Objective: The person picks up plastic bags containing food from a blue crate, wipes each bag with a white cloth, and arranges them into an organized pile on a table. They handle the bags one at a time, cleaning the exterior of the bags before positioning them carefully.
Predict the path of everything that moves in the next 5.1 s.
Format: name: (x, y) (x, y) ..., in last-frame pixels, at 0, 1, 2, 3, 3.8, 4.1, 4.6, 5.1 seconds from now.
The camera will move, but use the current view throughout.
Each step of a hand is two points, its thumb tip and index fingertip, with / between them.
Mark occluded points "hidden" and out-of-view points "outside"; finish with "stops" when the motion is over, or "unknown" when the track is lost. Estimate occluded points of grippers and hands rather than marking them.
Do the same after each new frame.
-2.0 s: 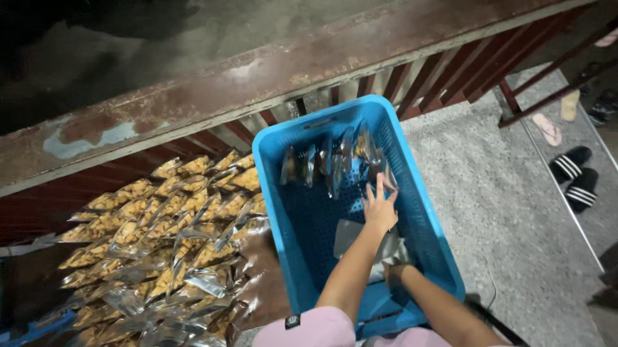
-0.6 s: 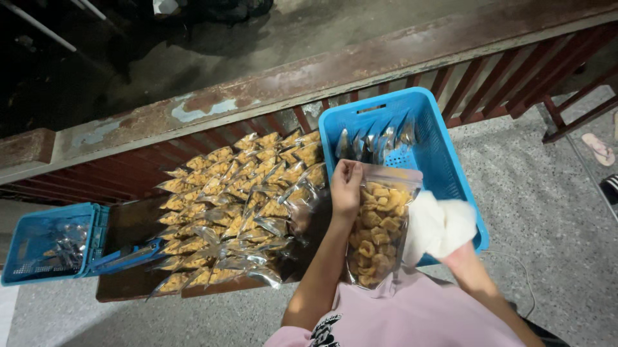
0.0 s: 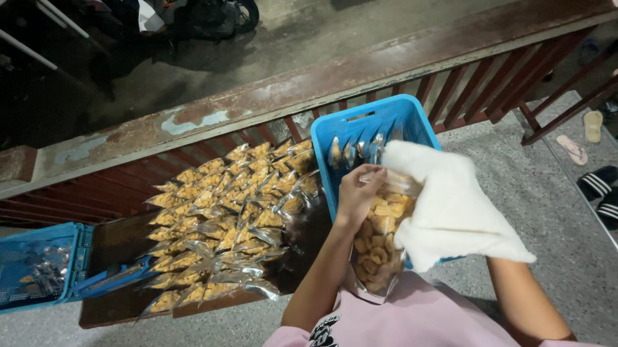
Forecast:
clear pouch of yellow snacks: (382, 236) (382, 254) (375, 252) (369, 240) (362, 231) (367, 235) (373, 231) (372, 200)
white cloth: (449, 207) (442, 192) (427, 197) (435, 197) (422, 189) (408, 181) (415, 180) (422, 182)
left hand: (383, 172)/(384, 170) (373, 170)/(385, 174) (357, 167)/(372, 168) (361, 175)/(365, 176) (342, 166)/(347, 166) (355, 164)/(360, 167) (362, 164)/(365, 163) (332, 144)/(326, 136)
right hand: (416, 189)/(406, 161) (394, 192)/(377, 167) (397, 203)/(389, 188) (386, 194)/(385, 179) (383, 182)/(369, 173) (359, 172)/(346, 163) (370, 180)/(357, 169) (383, 165)/(378, 153)

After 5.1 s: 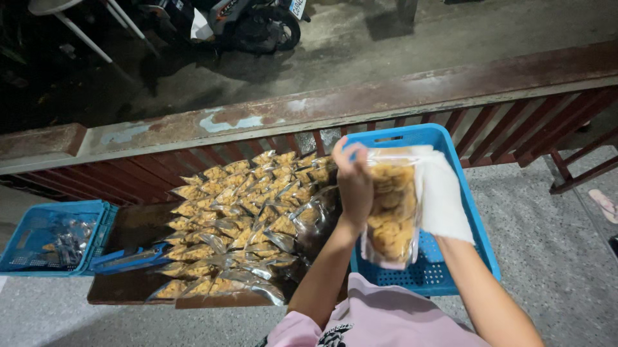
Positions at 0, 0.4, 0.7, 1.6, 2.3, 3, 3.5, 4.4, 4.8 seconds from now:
clear pouch of yellow snacks: (392, 210) (360, 177) (353, 176) (337, 164) (336, 170) (342, 169) (321, 185) (329, 212) (329, 208)
white cloth: (444, 198) (405, 186) (394, 186) (402, 215) (371, 191) (384, 219) (389, 250) (383, 242) (383, 242)
left hand: (360, 151)/(355, 144) (357, 167)/(363, 150) (353, 189)/(389, 172) (303, 171)/(330, 138) (338, 187)/(351, 170) (333, 170)/(337, 167) (307, 179)/(304, 177) (327, 219)/(329, 214) (328, 223)/(330, 222)
right hand: (407, 177)/(403, 166) (380, 207)/(377, 188) (365, 196)/(366, 178) (366, 203)/(358, 196) (340, 196)/(336, 167) (340, 225)/(343, 210) (381, 218)/(387, 214) (323, 201)/(322, 200) (321, 198)/(317, 199)

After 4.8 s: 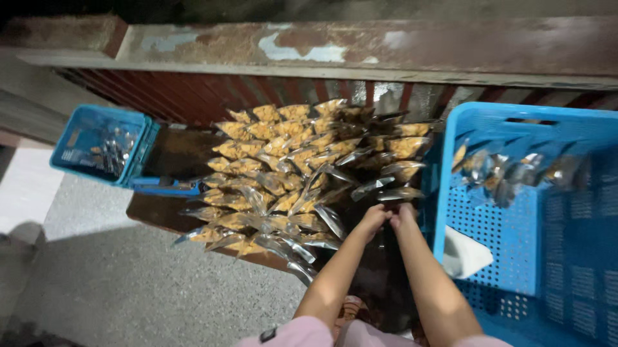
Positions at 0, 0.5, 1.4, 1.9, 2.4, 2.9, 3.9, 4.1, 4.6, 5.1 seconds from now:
clear pouch of yellow snacks: (507, 187) (507, 187) (543, 200) outside (543, 320) (532, 336) outside outside outside outside
white cloth: (464, 254) (454, 267) (571, 253) outside outside outside outside outside outside outside
left hand: (393, 213)/(395, 210) (473, 211)/(475, 214) (531, 202)/(526, 196) (586, 221)/(583, 217) (514, 227)/(521, 224) (517, 235)/(513, 228) (551, 267)/(530, 270) (554, 271)/(539, 266) (537, 242)/(526, 242) (537, 255)/(536, 240)
right hand: (396, 182)/(388, 181) (455, 249)/(448, 247) (612, 252)/(576, 241) outside outside outside outside outside outside outside

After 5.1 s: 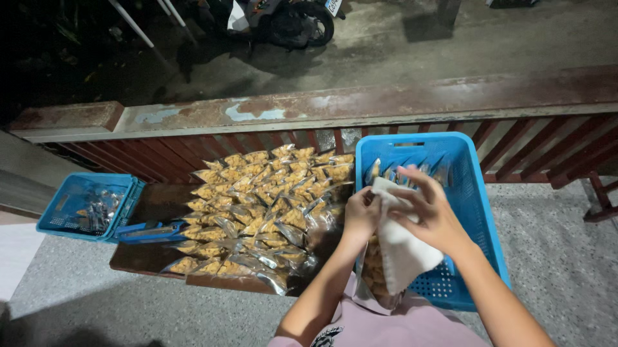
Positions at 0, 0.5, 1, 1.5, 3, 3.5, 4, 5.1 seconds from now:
clear pouch of yellow snacks: (377, 268) (383, 256) (383, 255) (394, 256) (401, 237) (399, 230) (400, 239) (423, 227)
white cloth: (404, 239) (408, 236) (408, 229) (429, 234) (448, 215) (473, 207) (432, 204) (477, 189)
left hand: (381, 200)/(383, 193) (383, 190)/(388, 193) (390, 188)/(394, 195) (411, 191)/(417, 194) (411, 174)/(420, 178) (406, 179)/(404, 185) (407, 184)/(412, 183) (403, 153)/(414, 167)
right hand: (396, 217)/(393, 194) (403, 205)/(413, 193) (407, 214)/(408, 198) (425, 202)/(422, 193) (451, 204)/(455, 192) (520, 181)/(509, 175) (430, 196)/(429, 186) (477, 196)/(458, 184)

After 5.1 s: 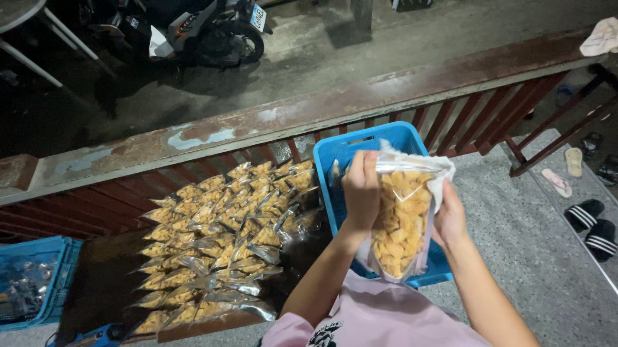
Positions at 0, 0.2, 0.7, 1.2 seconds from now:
clear pouch of yellow snacks: (401, 220) (404, 219) (383, 214) (385, 219)
white cloth: (436, 173) (442, 170) (397, 190) (406, 189)
left hand: (368, 155)/(380, 165) (383, 160)/(367, 152) (361, 174)/(380, 158) (387, 195)/(387, 168)
right hand: (438, 180)/(420, 173) (442, 171)/(430, 165) (418, 197)/(398, 190) (390, 203)/(401, 168)

